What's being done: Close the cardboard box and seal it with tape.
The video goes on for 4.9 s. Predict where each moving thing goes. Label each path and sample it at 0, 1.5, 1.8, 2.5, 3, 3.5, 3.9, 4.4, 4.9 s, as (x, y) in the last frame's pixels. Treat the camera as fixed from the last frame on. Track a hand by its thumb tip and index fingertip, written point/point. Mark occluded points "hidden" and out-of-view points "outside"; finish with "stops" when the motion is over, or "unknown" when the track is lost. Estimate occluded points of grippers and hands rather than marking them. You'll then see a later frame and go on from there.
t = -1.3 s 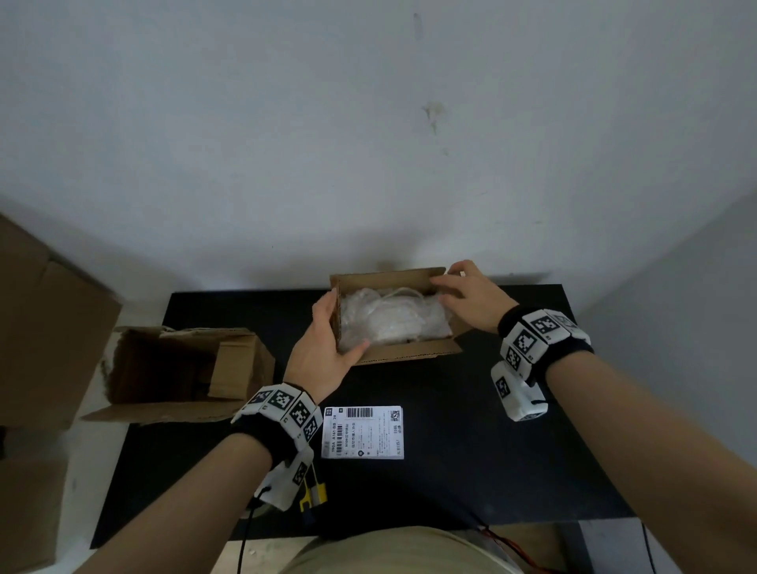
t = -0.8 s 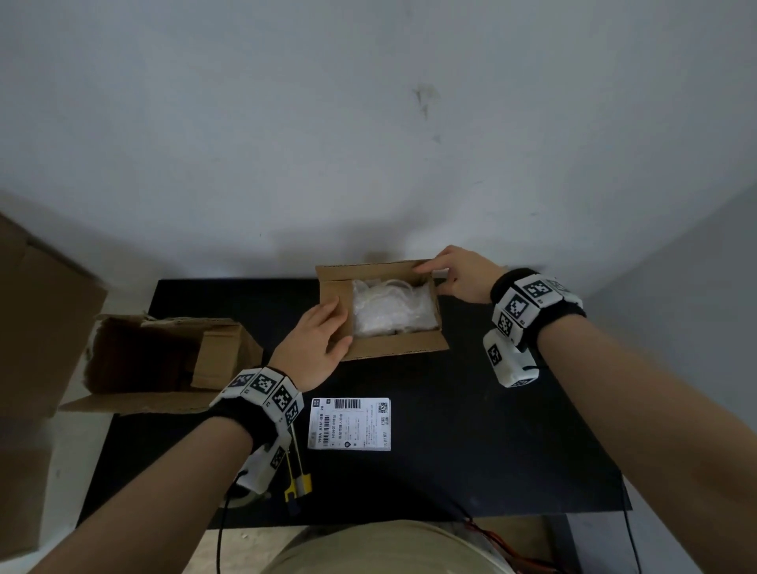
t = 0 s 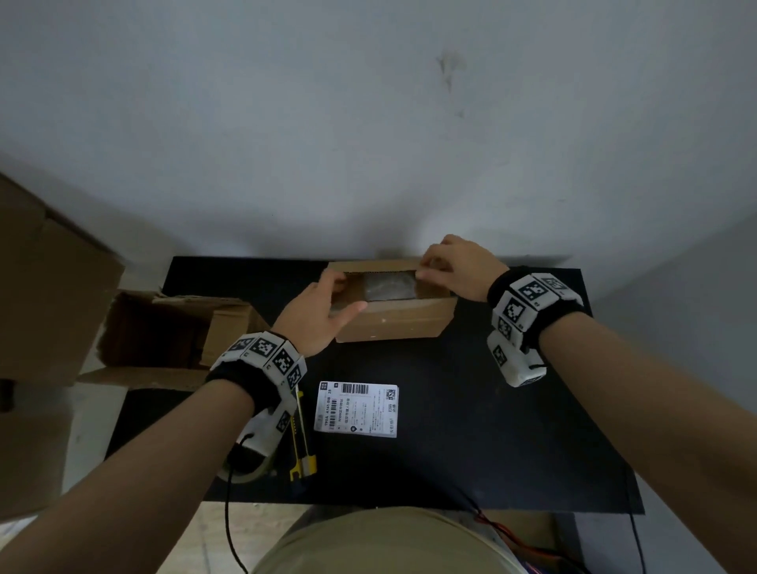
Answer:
small brown cardboard box: (393, 303) (390, 302) (386, 306) (374, 321) (378, 327) stops
green and yellow tape roll: (246, 466) (246, 466) (246, 466) (246, 466) (246, 466) (239, 452) (235, 460) (258, 426) (271, 395)
left hand: (363, 303)/(347, 276) (376, 316)/(366, 284) (371, 330)/(363, 288) (328, 334)/(339, 312) (243, 431)/(255, 413) (232, 489)/(250, 458) (235, 482)/(246, 464) (267, 446)/(271, 427) (275, 403)/(277, 371)
right hand: (417, 271)/(425, 265) (422, 290)/(423, 282) (423, 304)/(420, 297) (395, 320)/(397, 295) (285, 410)/(293, 385) (266, 462)/(266, 443) (260, 467)/(260, 444) (288, 411)/(285, 394) (319, 378)/(327, 355)

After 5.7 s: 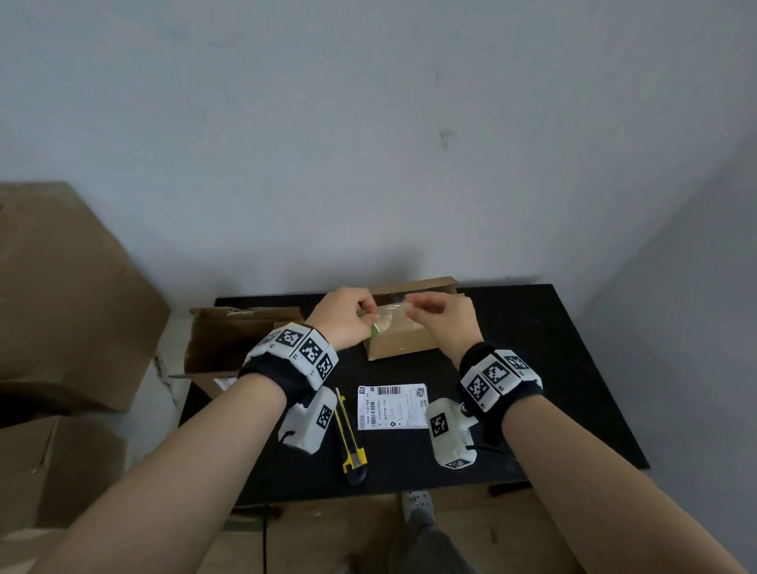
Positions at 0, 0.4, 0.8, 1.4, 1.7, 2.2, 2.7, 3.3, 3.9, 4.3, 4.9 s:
small brown cardboard box: (408, 324) (411, 317) (412, 312) stops
green and yellow tape roll: (368, 324) (362, 313) (373, 304) (389, 306) (397, 305) (401, 293) (394, 286) (397, 287) (405, 288) (404, 288) (410, 282)
left hand: (378, 313)/(378, 314) (378, 288)/(382, 290) (389, 273)/(391, 276) (412, 282)/(411, 285) (417, 285)/(417, 287) (411, 303)/(414, 267) (378, 290)/(372, 288) (387, 290)/(373, 291) (393, 293)/(381, 283) (392, 293)/(381, 284) (404, 288)/(393, 278)
right hand: (405, 308)/(407, 296) (417, 315)/(425, 270) (427, 318)/(417, 285) (427, 322)/(419, 297) (439, 296)/(436, 289) (439, 284)/(441, 289) (442, 280)/(443, 287) (457, 277)/(450, 282) (464, 285)/(458, 291) (454, 291)/(452, 299) (438, 323)/(439, 268)

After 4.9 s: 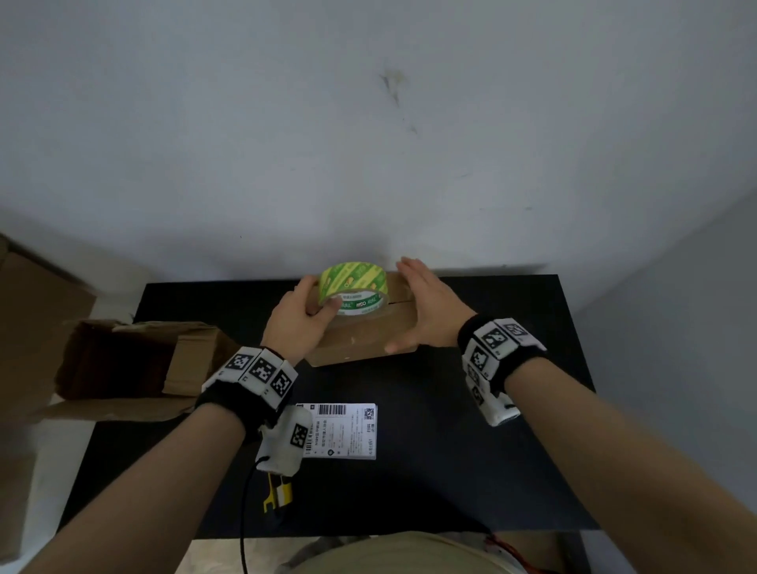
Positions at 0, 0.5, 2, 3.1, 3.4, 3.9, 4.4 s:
small brown cardboard box: (364, 325) (364, 325) (377, 316) (384, 317) (379, 319) (391, 319) (391, 319)
green and yellow tape roll: (354, 288) (358, 292) (297, 299) (309, 306) (301, 306) (297, 310) (310, 322)
left hand: (343, 298)/(333, 282) (346, 313)/(342, 295) (323, 287)/(296, 302) (316, 291)/(307, 302) (308, 287)/(301, 295) (314, 286)/(306, 296) (321, 302)/(313, 309)
right hand: (387, 344)/(401, 264) (401, 351)/(398, 277) (403, 345)/(408, 268) (402, 356)/(400, 265) (361, 349)/(367, 269) (378, 351)/(369, 276) (379, 350)/(370, 276)

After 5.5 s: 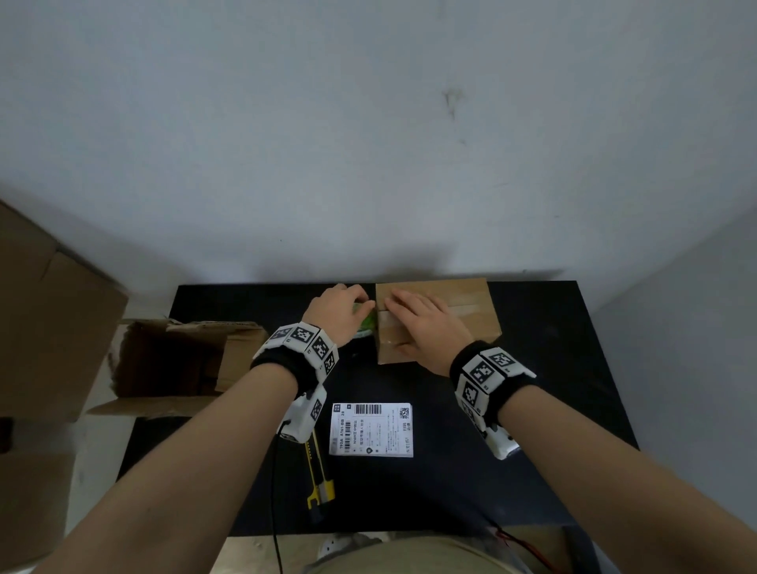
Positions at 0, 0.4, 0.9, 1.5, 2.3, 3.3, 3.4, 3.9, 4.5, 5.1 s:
green and yellow tape roll: (364, 321) (354, 325) (342, 330) (342, 330) (342, 330) (342, 325) (345, 326) (343, 339) (341, 350) (344, 351)
yellow and black utility knife: (317, 473) (317, 473) (317, 473) (309, 451) (378, 356) (400, 302) (399, 300) (387, 302) (373, 349) (374, 363)
left hand: (371, 303)/(365, 300) (351, 339)/(352, 325) (297, 461)/(301, 453) (284, 507)/(291, 494) (324, 384)/(331, 360) (352, 319)/(355, 314) (353, 320)/(354, 315) (352, 320)/(356, 320) (356, 317)/(355, 322) (354, 320)/(353, 325)
right hand: (398, 342)/(385, 293) (375, 355)/(373, 329) (327, 465)/(331, 442) (305, 482)/(330, 439) (376, 385)/(386, 357) (400, 325)/(407, 300) (400, 322)/(408, 301) (387, 322)/(402, 317) (373, 369)/(388, 368) (386, 388)/(397, 366)

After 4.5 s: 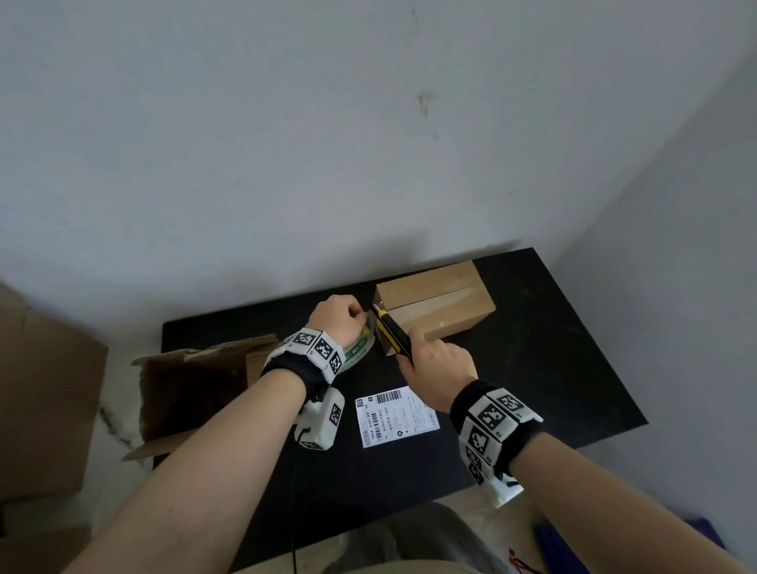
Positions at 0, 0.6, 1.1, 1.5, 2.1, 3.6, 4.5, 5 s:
small brown cardboard box: (434, 304) (434, 304) (434, 304) (434, 304) (417, 288) (419, 282) (413, 295) (416, 293)
green and yellow tape roll: (355, 346) (358, 346) (357, 357) (358, 358) (356, 348) (337, 373) stops
yellow and black utility knife: (393, 333) (395, 346) (406, 385) (407, 381) (413, 382) stops
left hand: (365, 310)/(364, 316) (364, 314)/(362, 320) (359, 326)/(362, 330) (362, 329)/(360, 328) (358, 332)/(355, 331) (363, 332)/(359, 313) (390, 312)/(373, 285) (392, 313)/(373, 292)
right hand: (397, 351)/(409, 348) (411, 366)/(414, 346) (416, 397)/(417, 383) (423, 390)/(417, 373) (389, 337)/(373, 288) (369, 315)/(369, 282) (430, 278)/(437, 246) (444, 313)/(444, 299)

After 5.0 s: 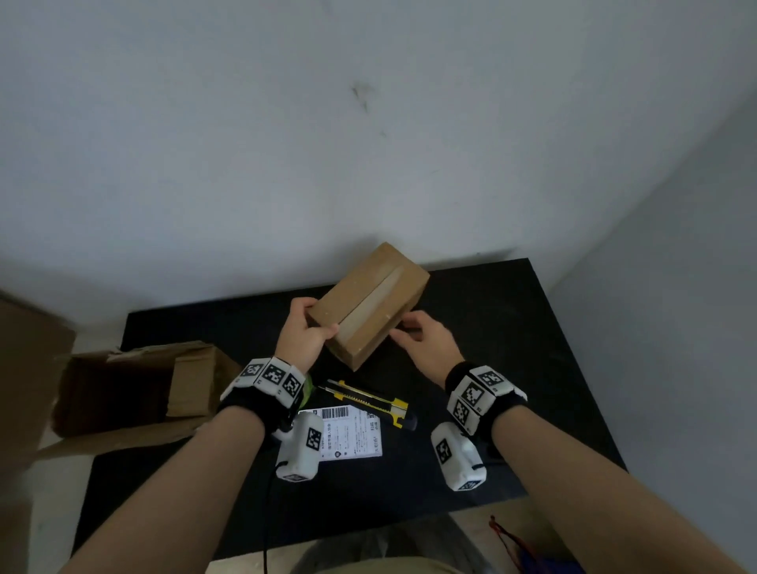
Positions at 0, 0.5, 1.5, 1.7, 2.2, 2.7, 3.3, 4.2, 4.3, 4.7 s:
green and yellow tape roll: (302, 389) (302, 389) (302, 389) (302, 389) (279, 384) (285, 370) (303, 370) (301, 385) (308, 373) (316, 353)
left hand: (337, 326)/(322, 301) (343, 341)/(341, 318) (278, 406)/(290, 382) (266, 425)/(286, 395) (282, 407)/(291, 403) (289, 396)/(293, 381) (305, 386)/(310, 375) (298, 379)/(292, 389) (302, 370)/(298, 380) (304, 356)/(302, 364)
right hand: (393, 330)/(400, 313) (398, 342)/(406, 315) (352, 386)/(353, 381) (333, 418)/(330, 403) (329, 435)/(330, 424) (316, 364)/(312, 354) (328, 359)/(333, 348) (376, 328)/(374, 323) (355, 339)/(354, 332) (343, 337)/(347, 322)

